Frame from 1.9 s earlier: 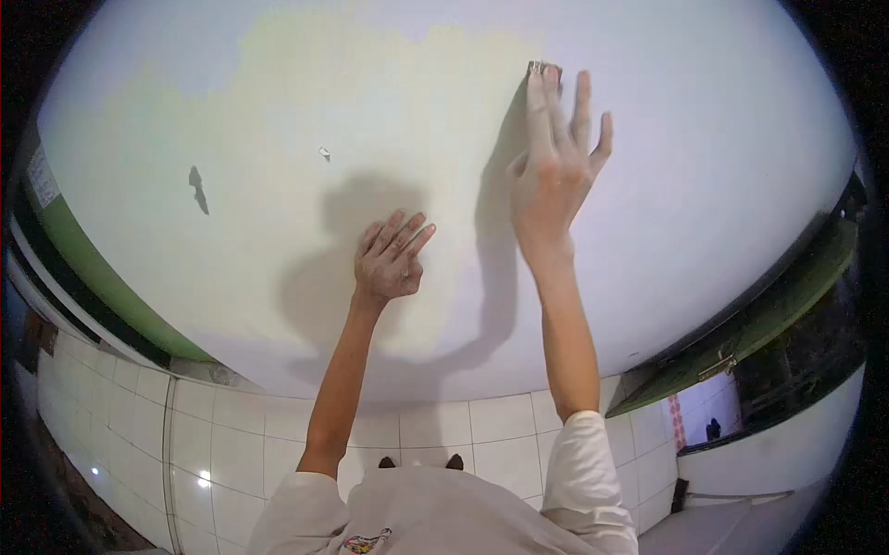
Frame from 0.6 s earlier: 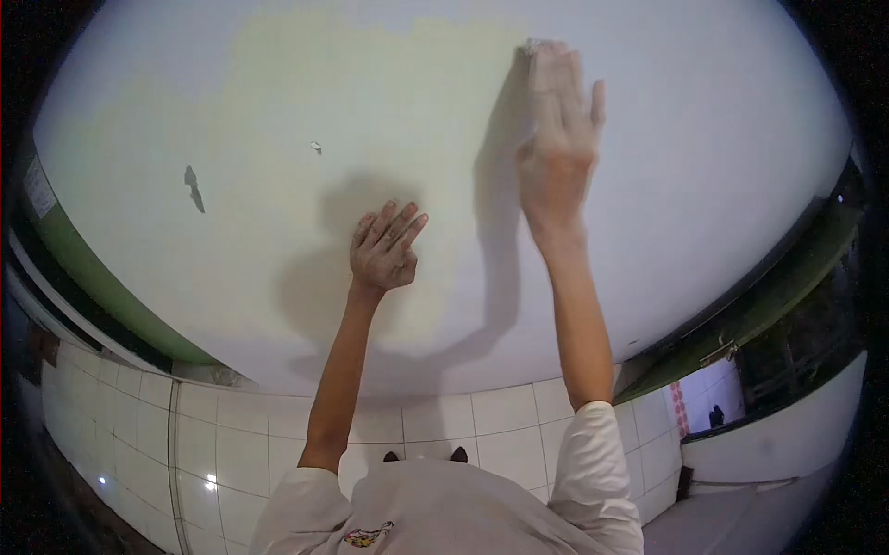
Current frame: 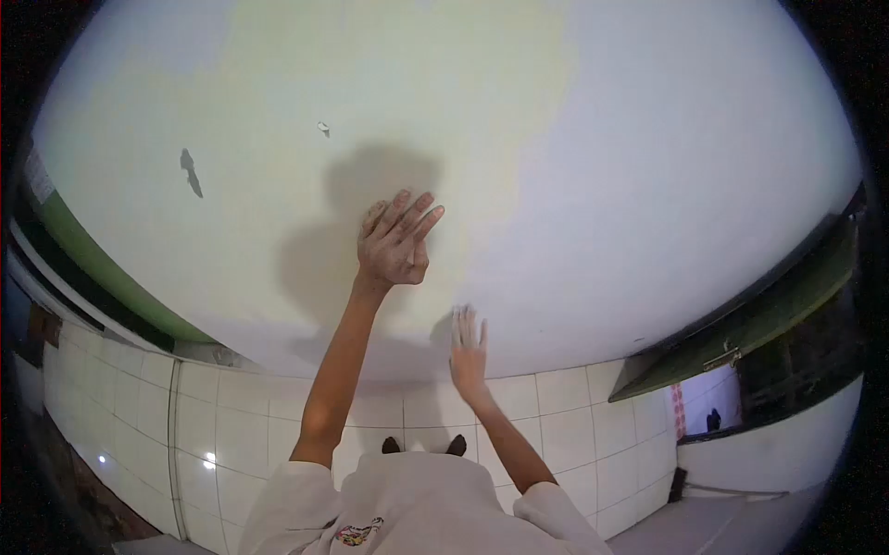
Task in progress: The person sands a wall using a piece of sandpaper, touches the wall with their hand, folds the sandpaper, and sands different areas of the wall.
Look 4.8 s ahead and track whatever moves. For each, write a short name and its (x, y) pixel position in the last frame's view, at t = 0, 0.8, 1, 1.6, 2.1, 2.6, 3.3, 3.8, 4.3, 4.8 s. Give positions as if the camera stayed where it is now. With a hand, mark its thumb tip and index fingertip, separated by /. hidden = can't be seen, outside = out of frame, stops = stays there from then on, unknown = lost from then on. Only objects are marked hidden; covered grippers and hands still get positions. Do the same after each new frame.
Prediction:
folded piece of sandpaper: (461, 311) (574, 38) (543, 122) (466, 346) (515, 121) (456, 323) (517, 115) (457, 306) (548, 192) (498, 176)
right hand: (459, 346)/(457, 318) (595, 121)/(566, 42) (531, 182)/(534, 128) (471, 367)/(466, 338) (509, 195)/(504, 129) (453, 354)/(449, 316) (514, 184)/(507, 123) (454, 340)/(454, 304) (553, 266)/(555, 195) (493, 228)/(493, 182)

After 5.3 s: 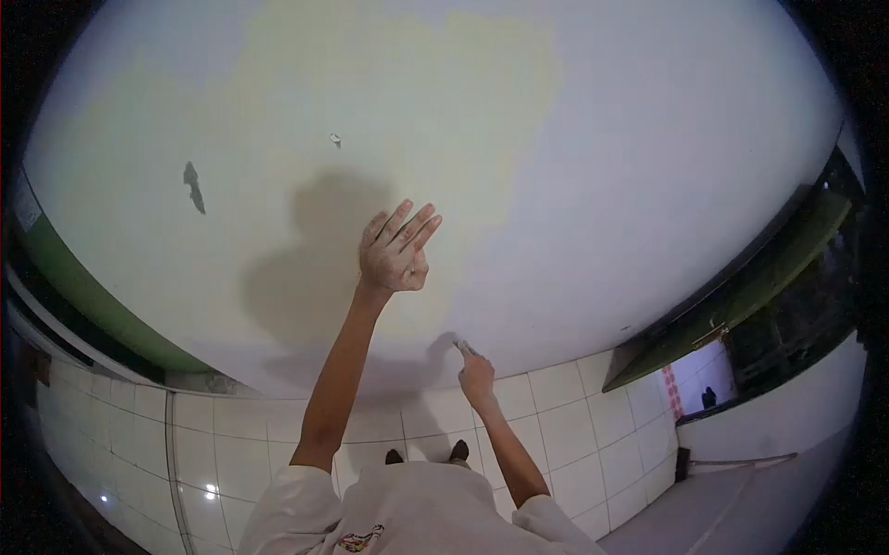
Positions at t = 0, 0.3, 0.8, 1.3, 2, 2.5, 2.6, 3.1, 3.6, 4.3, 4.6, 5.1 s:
folded piece of sandpaper: (463, 347) (490, 226) (501, 187) (467, 369) (485, 206) (449, 349) (455, 363) (511, 173) (457, 290) (450, 363) (454, 330) (504, 237)
right hand: (467, 372)/(462, 342) (529, 268)/(501, 223) (505, 241)/(496, 194) (474, 381)/(465, 367) (485, 257)/(482, 210) (456, 369)/(450, 342) (459, 378)/(453, 355) (521, 246)/(524, 186) (461, 327)/(456, 291) (454, 362)/(448, 360) (455, 321)/(453, 321) (530, 250)/(514, 229)

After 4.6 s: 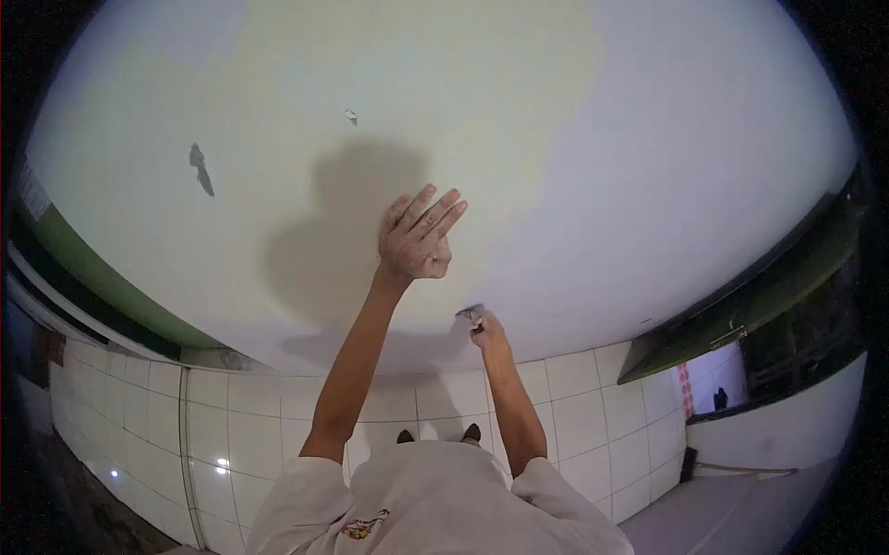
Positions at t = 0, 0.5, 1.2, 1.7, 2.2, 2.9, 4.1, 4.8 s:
folded piece of sandpaper: (474, 316) (531, 226) (538, 298) (526, 296) (540, 297) (524, 305) (489, 289) (484, 288)
left hand: (435, 231)/(462, 205) (435, 231)/(461, 202) (435, 235)/(462, 205) (487, 314)/(527, 289) (505, 313)/(540, 290) (511, 311)/(529, 283) (480, 284)/(480, 267) (480, 286)/(483, 277)
right hand: (475, 307)/(474, 307) (558, 241)/(543, 218) (548, 321)/(541, 302) (534, 313)/(524, 298) (539, 298)/(529, 285) (536, 319)/(526, 307) (519, 309)/(541, 285) (498, 304)/(528, 281)

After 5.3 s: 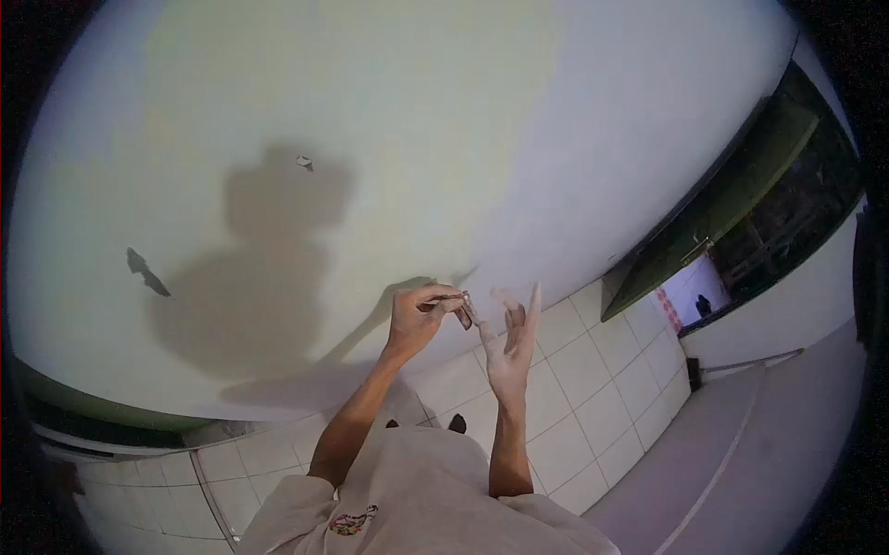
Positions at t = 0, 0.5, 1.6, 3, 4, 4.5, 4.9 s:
folded piece of sandpaper: (463, 308) (466, 310) (472, 319) (488, 249) (470, 227) (459, 252) (462, 216)
left hand: (459, 298)/(461, 295) (460, 301)/(462, 299) (463, 311)/(466, 303) (302, 324)/(282, 296) (306, 311)/(291, 286) (306, 319)/(287, 292) (303, 325)/(281, 299)
right hand: (487, 324)/(543, 288) (483, 322)/(528, 283) (489, 307)/(471, 308) (484, 265)/(497, 244) (461, 244)/(470, 219) (451, 264)/(462, 241) (443, 235)/(461, 211)

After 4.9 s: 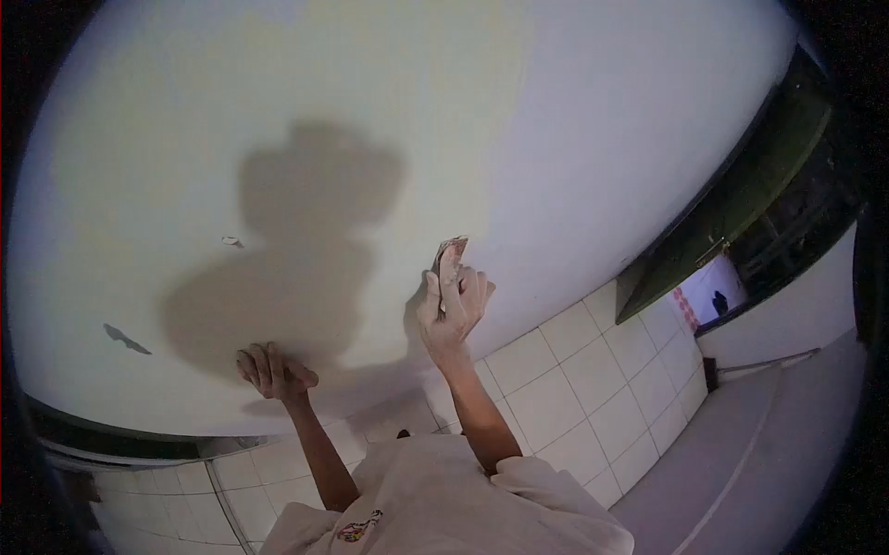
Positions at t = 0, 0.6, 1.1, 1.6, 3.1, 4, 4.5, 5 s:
folded piece of sandpaper: (450, 254) (445, 255) (445, 251) (450, 261) (454, 300) (461, 273) (459, 293) (476, 236)
right hand: (431, 275)/(448, 249) (430, 277)/(442, 248) (431, 271)/(441, 245) (436, 279)/(445, 254) (447, 313)/(451, 292) (450, 287)/(457, 265) (452, 300)/(457, 281) (461, 259)/(468, 234)

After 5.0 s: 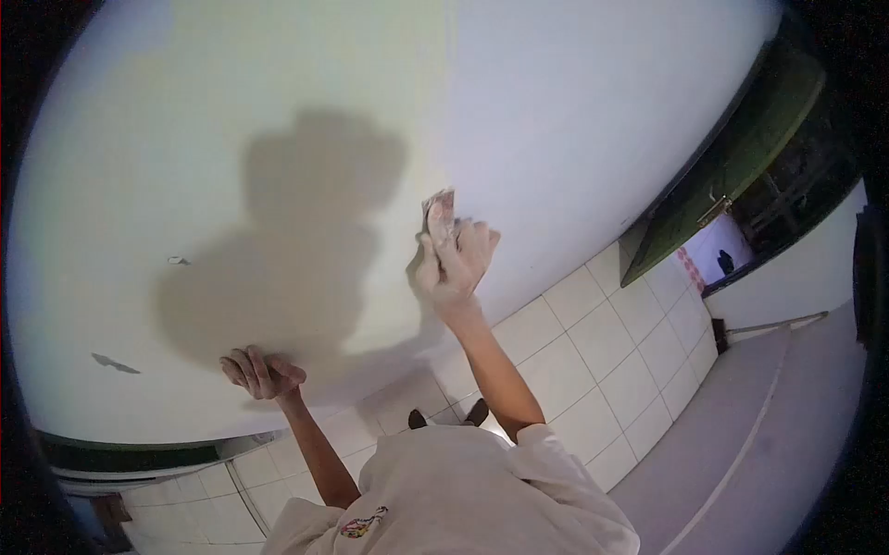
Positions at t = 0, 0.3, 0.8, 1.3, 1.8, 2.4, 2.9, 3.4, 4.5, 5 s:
folded piece of sandpaper: (439, 210) (441, 267) (440, 223) (448, 207) (442, 267) (435, 281) (460, 192) (439, 272) (434, 266) (433, 250)
left hand: (275, 360)/(249, 345) (275, 363)/(249, 347) (274, 364)/(246, 348) (272, 362)/(245, 348) (278, 363)/(249, 343) (274, 366)/(254, 340) (274, 366)/(253, 352) (307, 354)/(284, 337) (315, 327)/(290, 297) (315, 326)/(290, 298)
right hand: (427, 235)/(428, 208) (434, 278)/(435, 258) (432, 245)/(435, 217) (436, 227)/(444, 199) (433, 273)/(436, 255) (431, 293)/(435, 271) (445, 222)/(460, 185) (437, 286)/(440, 262) (446, 284)/(443, 257) (442, 269)/(441, 237)

